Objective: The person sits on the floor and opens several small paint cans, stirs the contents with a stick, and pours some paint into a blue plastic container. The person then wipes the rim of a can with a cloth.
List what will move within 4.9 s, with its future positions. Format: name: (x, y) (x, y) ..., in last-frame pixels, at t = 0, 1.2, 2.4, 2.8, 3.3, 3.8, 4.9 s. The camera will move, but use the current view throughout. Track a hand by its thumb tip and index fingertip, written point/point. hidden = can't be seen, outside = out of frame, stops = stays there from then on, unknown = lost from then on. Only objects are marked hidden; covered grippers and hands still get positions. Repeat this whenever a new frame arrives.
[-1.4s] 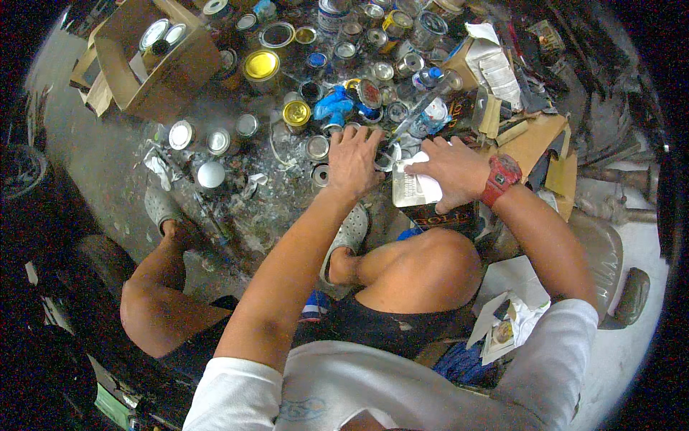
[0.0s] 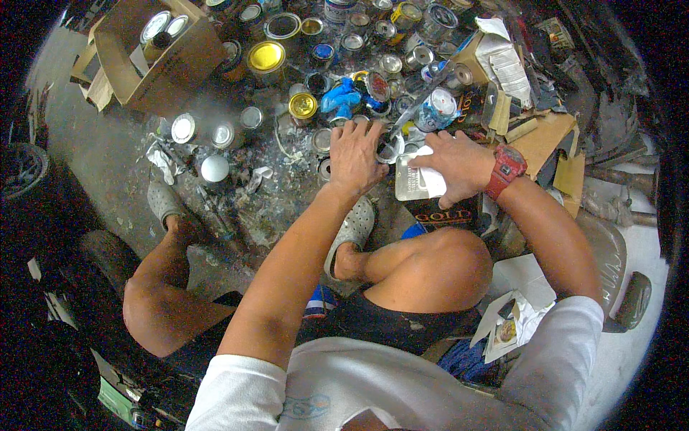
small open can of grey paint: (384, 151) (401, 154) (308, 170) (258, 191) (239, 187) (239, 189) (243, 190)
flat metal stirring stick: (419, 103) (419, 103) (316, 110) (247, 143) (204, 211) (194, 222) (202, 202)
rectangular GOLD tin with white rag on top: (433, 190) (440, 192) (456, 197) stops
left hand: (381, 166)/(379, 126) (396, 171)/(394, 130) (308, 195)/(293, 143) (261, 217)/(240, 163) (242, 211)/(217, 161) (246, 211)/(221, 166) (250, 213)/(227, 167)
right hand: (450, 204)/(415, 164) (452, 216)/(430, 169) (465, 136)/(472, 113) (248, 161)/(261, 148) (232, 194)/(237, 179) (223, 199)/(227, 187) (235, 194)/(243, 184)

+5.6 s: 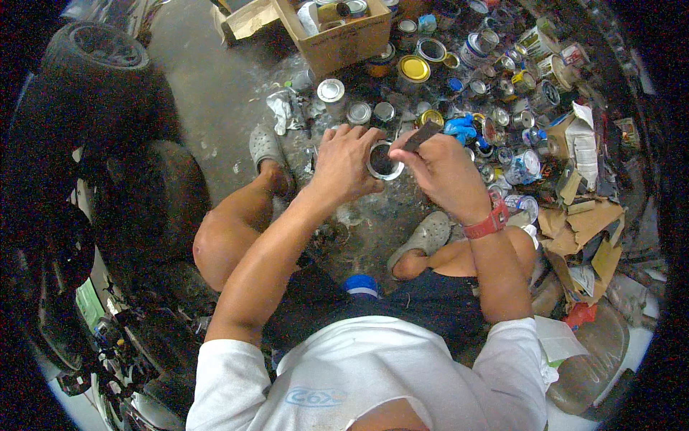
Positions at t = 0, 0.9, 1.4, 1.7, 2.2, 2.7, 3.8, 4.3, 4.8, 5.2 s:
small open can of grey paint: (384, 159) (382, 155) (384, 155) (380, 152) (382, 150) (379, 139) (375, 132) (379, 136) (387, 147) (387, 152)
flat metal stirring stick: (413, 141) (416, 147) (416, 147) (416, 148) (417, 147) (427, 136) (448, 113) (461, 109) (433, 145) (426, 148)
left hand: (375, 181)/(378, 136) (376, 177)/(378, 130) (377, 177)/(381, 131) (375, 175)/(379, 128) (373, 171)/(378, 124) (369, 160)/(370, 110) (375, 159)/(365, 109) (378, 162)/(367, 112) (380, 168)/(380, 120) (382, 174)/(383, 127)
right hand: (399, 156)/(399, 152) (394, 152)/(394, 149) (394, 152)/(392, 146) (394, 155)/(392, 148) (400, 146)/(398, 138) (402, 137)/(400, 129) (460, 101)/(443, 106) (479, 98)/(460, 100) (409, 145)/(406, 135) (404, 151)/(401, 147)

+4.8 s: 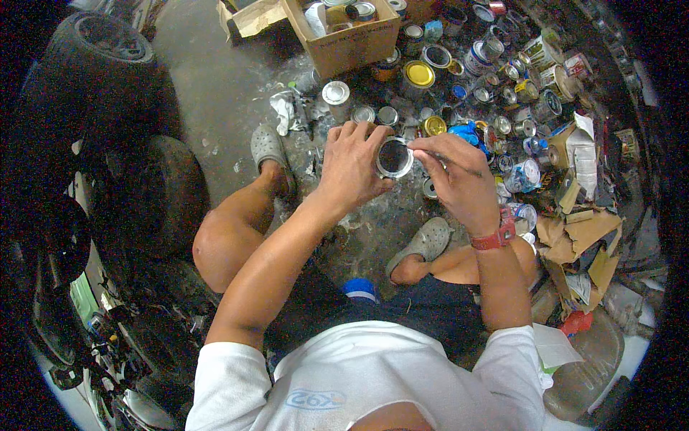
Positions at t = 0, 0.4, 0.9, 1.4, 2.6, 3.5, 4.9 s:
small open can of grey paint: (393, 157) (393, 163) (403, 167) (422, 172) (482, 194) (481, 191) (401, 181)
flat metal stirring stick: (441, 158) (434, 160) (423, 139) (448, 120) (519, 171) (514, 166) (433, 161)
rectangular GOLD tin with white rag on top: hidden hidden hidden (522, 245) (506, 227) (506, 226) (520, 242)
left hand: (385, 178)/(387, 130) (387, 184)/(390, 137) (389, 189)/(397, 141) (406, 193)/(414, 149) (469, 209)/(478, 176) (471, 206)/(478, 171) (391, 192)/(399, 167)
right hand: (417, 157)/(414, 147) (412, 163)/(409, 158) (421, 135)/(425, 141) (520, 238)/(552, 216) (509, 244)/(497, 207) (506, 247)/(498, 206) (419, 162)/(426, 170)

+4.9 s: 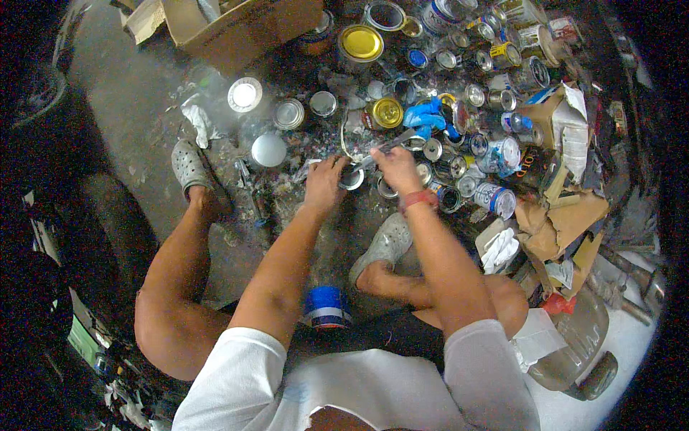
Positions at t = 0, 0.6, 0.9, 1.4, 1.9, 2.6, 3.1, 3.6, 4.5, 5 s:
flat metal stirring stick: (388, 147) (365, 172) (374, 169) (377, 164) (380, 159) (380, 159) (380, 159) (380, 159) hidden hidden
light blue cloth: (424, 114) (424, 114) (424, 114) (421, 110) (428, 114) (432, 90) (361, 116) (362, 120) (436, 119) (430, 130)
small can with red residue: (460, 116) (460, 116) (460, 116) (460, 116) (452, 107) (483, 117) outside (463, 4) stops
left hand: (341, 188)/(346, 158) (317, 188)/(309, 161) (377, 132)/(379, 113) (414, 142)/(414, 124) (417, 124)/(412, 117) (407, 88)/(407, 83) (325, 136)/(335, 120) (330, 135)/(340, 121) (435, 127)/(425, 126) (430, 116)/(421, 108)
right hand: (369, 151)/(380, 156) (356, 173)/(355, 169) (366, 172)/(367, 171) (377, 173)/(380, 167) (440, 117)/(459, 91) (496, 103)/(484, 100) outside (450, 115)/(453, 100) (444, 98)/(446, 93) (444, 100)/(444, 97)

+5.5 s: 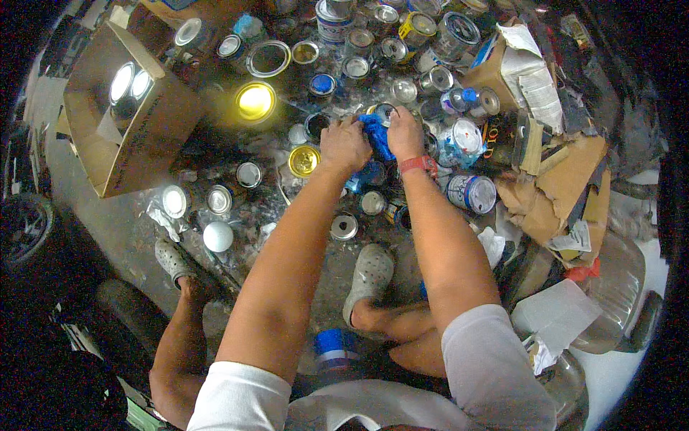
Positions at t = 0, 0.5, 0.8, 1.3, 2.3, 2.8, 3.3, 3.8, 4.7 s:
dark blue mesh cloth: (377, 137) (371, 135) (375, 138) (379, 130) (374, 127) (374, 128) (434, 81) (311, 208) outside
small silver tin can: (385, 114) (385, 111) (384, 113) (403, 93) (402, 88) (402, 88) (402, 88) hidden hidden
left hand: (365, 141)/(358, 125) (359, 135)/(347, 126) (360, 132)/(352, 121) (360, 132)/(358, 116) (364, 134)/(365, 103) (368, 142)/(364, 106) (370, 117)/(364, 89) (306, 191)/(280, 151) (246, 390)/(209, 379)
right hand: (391, 112)/(390, 108) (386, 110)/(379, 110) (387, 107)/(387, 110) (402, 89)/(404, 90) (374, 118)/(369, 109) (369, 118)/(370, 117) (435, 62)/(427, 56) (392, 160)/(386, 130) (253, 380)/(235, 370)

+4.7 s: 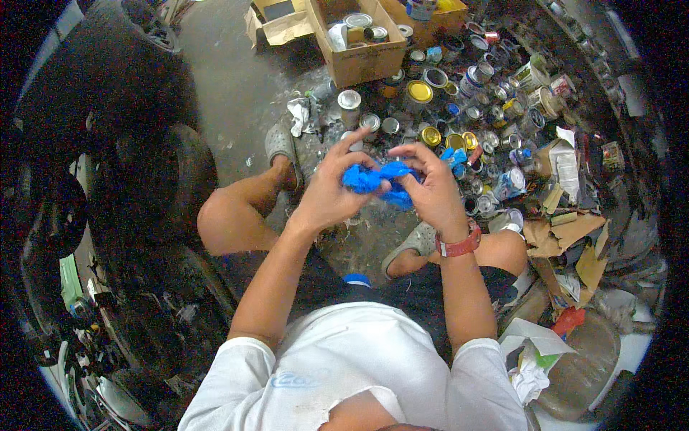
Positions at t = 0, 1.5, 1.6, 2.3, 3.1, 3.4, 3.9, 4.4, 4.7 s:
dark blue mesh cloth: (380, 181) (329, 189) (329, 185) (328, 160) (324, 168) (324, 150) (323, 137) (328, 144) (344, 149)
round white spray gun cup lid: (349, 142) (349, 142) (349, 142) (349, 140) (445, 187) stops
metal paint spray gun: (337, 163) (337, 163) (337, 163) (337, 163) (337, 163) (337, 163) (343, 166) (379, 180) (374, 179)
left hand: (378, 184)/(371, 153) (322, 208)/(333, 185) (318, 205)/(331, 181) (315, 177)/(332, 152) (307, 178)/(325, 155) (309, 164)/(326, 137) (304, 149)/(323, 120) (313, 153)/(329, 126) (327, 157)/(346, 132)
right hand: (396, 174)/(393, 159) (344, 191)/(348, 186) (346, 180)/(351, 175) (338, 151)/(347, 132) (431, 179)/(455, 187) (373, 182)/(389, 184) (325, 183)/(333, 182) (367, 197)/(363, 196) (354, 196)/(356, 193)

